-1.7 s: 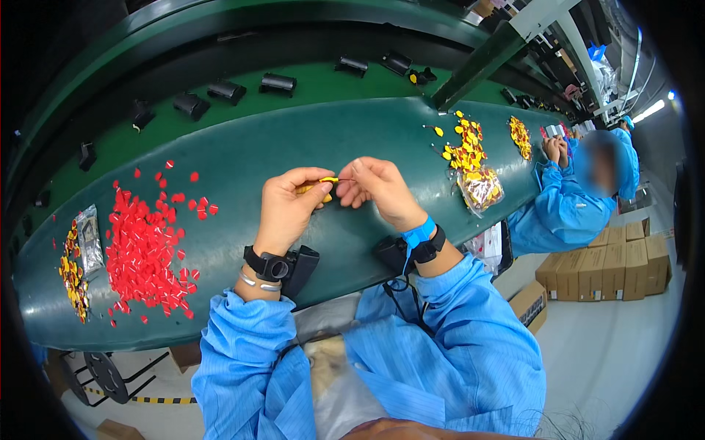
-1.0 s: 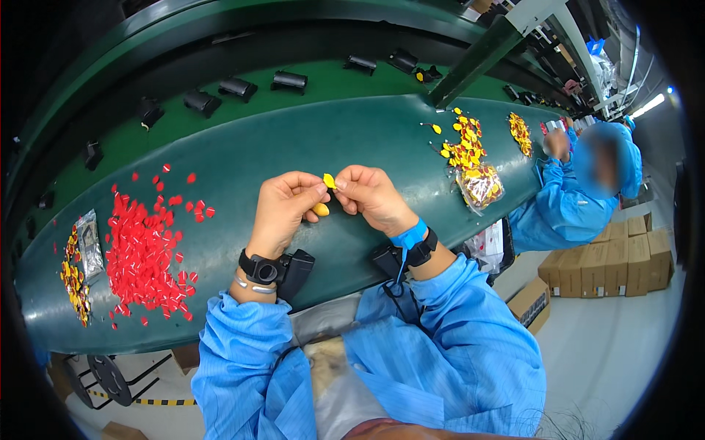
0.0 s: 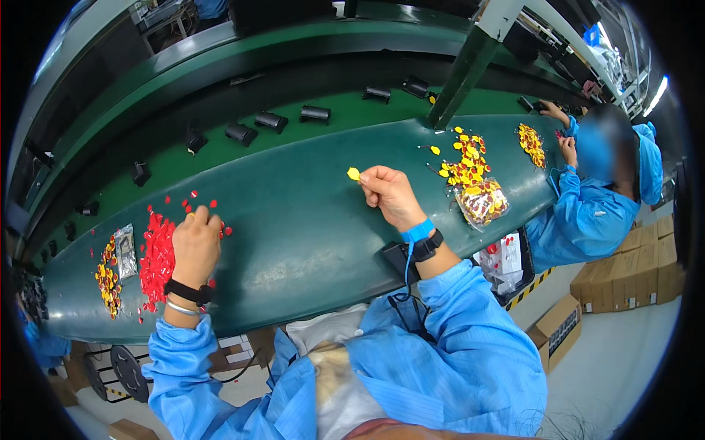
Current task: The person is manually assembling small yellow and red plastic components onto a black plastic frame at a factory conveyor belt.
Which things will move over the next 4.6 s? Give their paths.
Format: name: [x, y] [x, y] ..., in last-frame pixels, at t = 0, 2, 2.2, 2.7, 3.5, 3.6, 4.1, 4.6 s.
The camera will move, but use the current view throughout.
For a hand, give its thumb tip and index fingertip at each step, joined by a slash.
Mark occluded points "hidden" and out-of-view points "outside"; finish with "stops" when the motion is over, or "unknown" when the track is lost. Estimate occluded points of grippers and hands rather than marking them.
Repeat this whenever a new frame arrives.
yellow-handled small tool: hidden [302, 264] [313, 270] [316, 276] [306, 270] [306, 270] [304, 268] [293, 221]
yellow hexagonal wired component: [354, 174] [362, 190] [331, 247] [320, 262] [317, 264] [317, 265] [321, 263] [388, 138]
black plastic frame: [315, 114] [309, 231] [312, 243] [318, 250] [317, 255] [318, 255] [320, 255] [388, 134]
left hand: [213, 230]/[214, 223] [312, 244]/[308, 250] [317, 260]/[313, 262] [324, 265]/[321, 264] [325, 267]/[321, 268] [324, 266]/[321, 269] [322, 266]/[316, 271] [296, 208]/[298, 203]
right hand: [363, 175]/[364, 182] [369, 184]/[368, 190] [345, 234]/[346, 240] [337, 252]/[341, 257] [335, 257]/[340, 247] [333, 253]/[337, 238] [325, 259]/[324, 250] [392, 137]/[397, 138]

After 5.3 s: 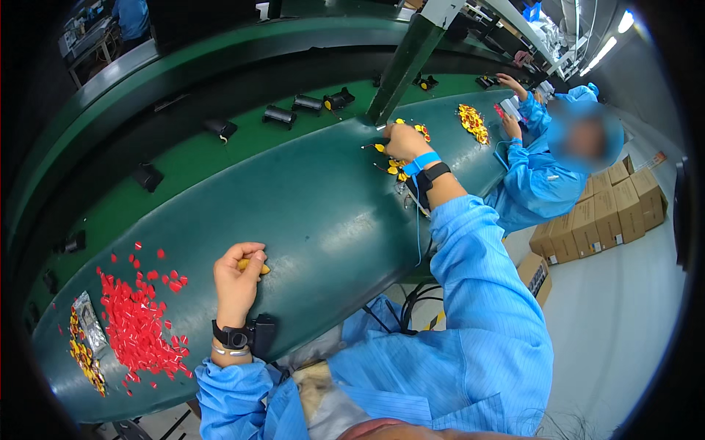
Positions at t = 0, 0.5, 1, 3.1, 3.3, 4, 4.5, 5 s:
yellow-handled small tool: [254, 266] [256, 269] [262, 269] hidden hidden [273, 264] [283, 179] [293, 107]
yellow hexagonal wired component: hidden [330, 175] [265, 251] [294, 238] [294, 239] [296, 262] [317, 201] [325, 188]
black plastic frame: [220, 129] [220, 129] [220, 129] [220, 129] [220, 129] [220, 129] [220, 129] [309, 98]
left hand: [261, 253]/[264, 248] [260, 254]/[262, 248] [259, 254]/[259, 243] [158, 304]/[154, 299] [173, 291]/[167, 278] [299, 270]/[294, 259] [306, 181]/[298, 169] [290, 92]/[291, 99]
right hand: [388, 148]/[388, 136] [333, 165]/[331, 160] [280, 250]/[275, 247] [305, 243]/[304, 243] [308, 244]/[306, 241] [314, 264]/[310, 258] [325, 203]/[324, 208] [335, 192]/[332, 194]

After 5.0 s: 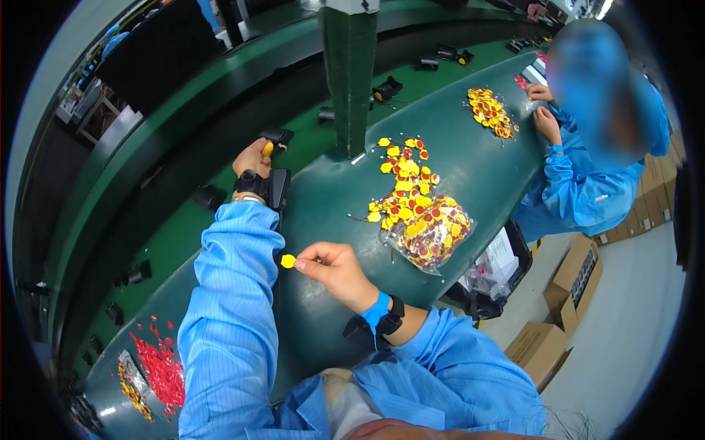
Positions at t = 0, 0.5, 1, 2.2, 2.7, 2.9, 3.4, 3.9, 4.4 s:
yellow-handled small tool: [268, 148] [281, 139] [252, 290] [272, 357] [271, 357] [269, 358] [270, 359] [228, 321] [238, 327]
yellow hexagonal wired component: [287, 261] [285, 260] [307, 260] [264, 368] [266, 370] [261, 374] [270, 372] [296, 205] [321, 131]
black plastic frame: [277, 139] [289, 134] [272, 239] [300, 309] [297, 316] [291, 324] [285, 327] [310, 170] [323, 117]
left hand: [259, 134]/[263, 141] [275, 127]/[273, 131] [242, 262]/[253, 270] [285, 352]/[282, 349] [285, 351]/[283, 351] [286, 355]/[282, 355] [280, 354]/[279, 353] [229, 318]/[229, 309] [238, 317]/[240, 313]
right hand: [299, 263]/[298, 265] [300, 259]/[299, 261] [324, 248]/[321, 251] [291, 341]/[297, 344] [284, 342]/[286, 333] [280, 349]/[278, 341] [281, 342]/[285, 337] [303, 201]/[307, 189] [336, 133]/[328, 111]

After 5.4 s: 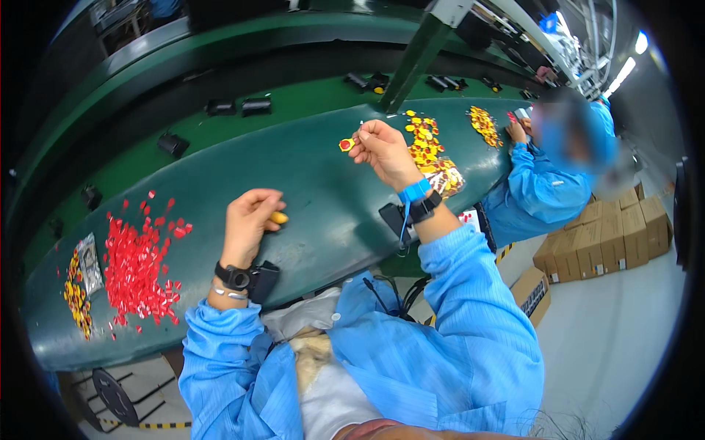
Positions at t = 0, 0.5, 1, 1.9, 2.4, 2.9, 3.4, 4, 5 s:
yellow-handled small tool: [277, 218] [281, 234] [290, 243] [207, 208] [177, 193] [220, 123] [265, 222] [278, 247] [273, 250]
yellow hexagonal wired component: [346, 144] [291, 212] [300, 214] [317, 186] [316, 154] [309, 166] [316, 179] [290, 227] [290, 237]
black plastic frame: [172, 144] [172, 144] [172, 144] [172, 144] [172, 144] [235, 107] [275, 186] [275, 226] [272, 224]
red backing film: [346, 144] hidden hidden [179, 234] hidden hidden hidden hidden hidden
left hand: [275, 196]/[280, 193] [285, 216]/[287, 210] [299, 228]/[296, 219] [174, 251]/[174, 251] [177, 170]/[180, 165] [216, 110]/[214, 117] [269, 208]/[268, 208] [288, 236]/[286, 234] [292, 244]/[286, 246]
right hand: [359, 138]/[357, 140] [312, 198]/[307, 206] [313, 209]/[315, 217] [329, 187]/[327, 193] [327, 155]/[327, 159] [318, 163]/[318, 168] [325, 176]/[326, 182] [300, 222]/[302, 229] [289, 230]/[291, 222]

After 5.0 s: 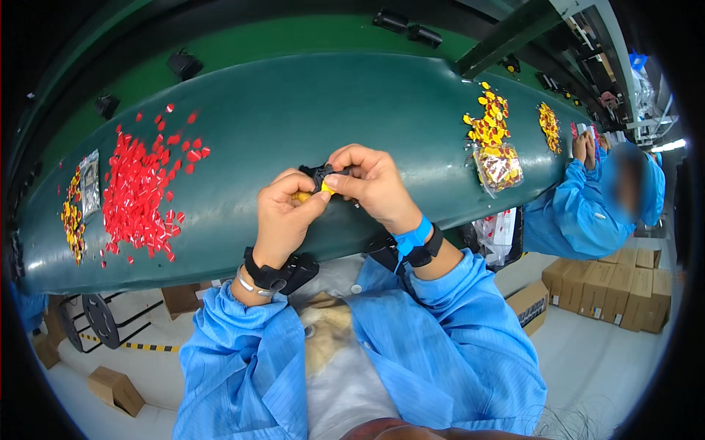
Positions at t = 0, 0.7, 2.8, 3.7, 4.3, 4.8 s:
yellow-handled small tool: [303, 197] hidden [305, 131] [320, 165] hidden hidden
yellow hexagonal wired component: [327, 187] [273, 29] hidden hidden hidden hidden
black plastic frame: [322, 177] [289, 10] [413, 13] stops
yellow hexagonal wired component: hidden hidden [361, 103] [339, 134] [358, 143] [371, 112]
yellow wired component with red backing: hidden hidden [335, 130] [340, 94] [343, 70] [343, 70]
left hand: [327, 195]/[319, 196] [265, 32]/[263, 27] [328, 127]/[330, 117] [332, 141]/[334, 140] [181, 136]/[183, 135] [177, 138]/[174, 136]
right hand: [328, 178]/[332, 169] [472, 124]/[469, 114] [370, 104]/[364, 98] [348, 130]/[347, 135] [370, 140]/[365, 147] [381, 111]/[380, 114]

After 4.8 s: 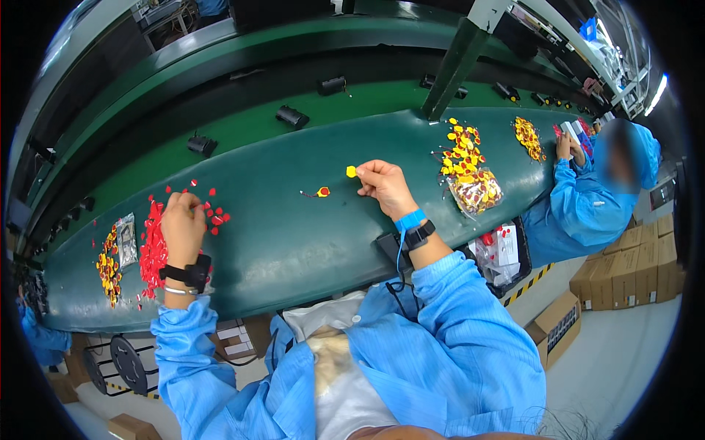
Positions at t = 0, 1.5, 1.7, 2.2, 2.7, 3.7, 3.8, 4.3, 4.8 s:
yellow-handled small tool: hidden [230, 151] [227, 144] [283, 214] [297, 254] stops
yellow hexagonal wired component: [351, 172] [336, 179] [330, 184] [341, 173] [310, 232] [304, 238] [304, 237] [306, 240] [306, 245]
black plastic frame: [202, 144] [231, 135] [234, 137] [282, 187] [298, 231] stops
left hand: [201, 207]/[198, 205] [220, 130]/[222, 142] [221, 124]/[222, 133] [279, 200]/[280, 198] [306, 244]/[300, 240] [307, 246]/[302, 245] [306, 246]/[301, 246] [306, 248]/[303, 253] [309, 250]/[305, 254]
right hand: [359, 169]/[359, 172] [343, 173]/[340, 175] [337, 178]/[334, 181] [347, 170]/[347, 175] [320, 226]/[322, 232] [312, 233]/[318, 238] [312, 233]/[317, 239] [313, 233]/[316, 233] [306, 238]/[308, 230]

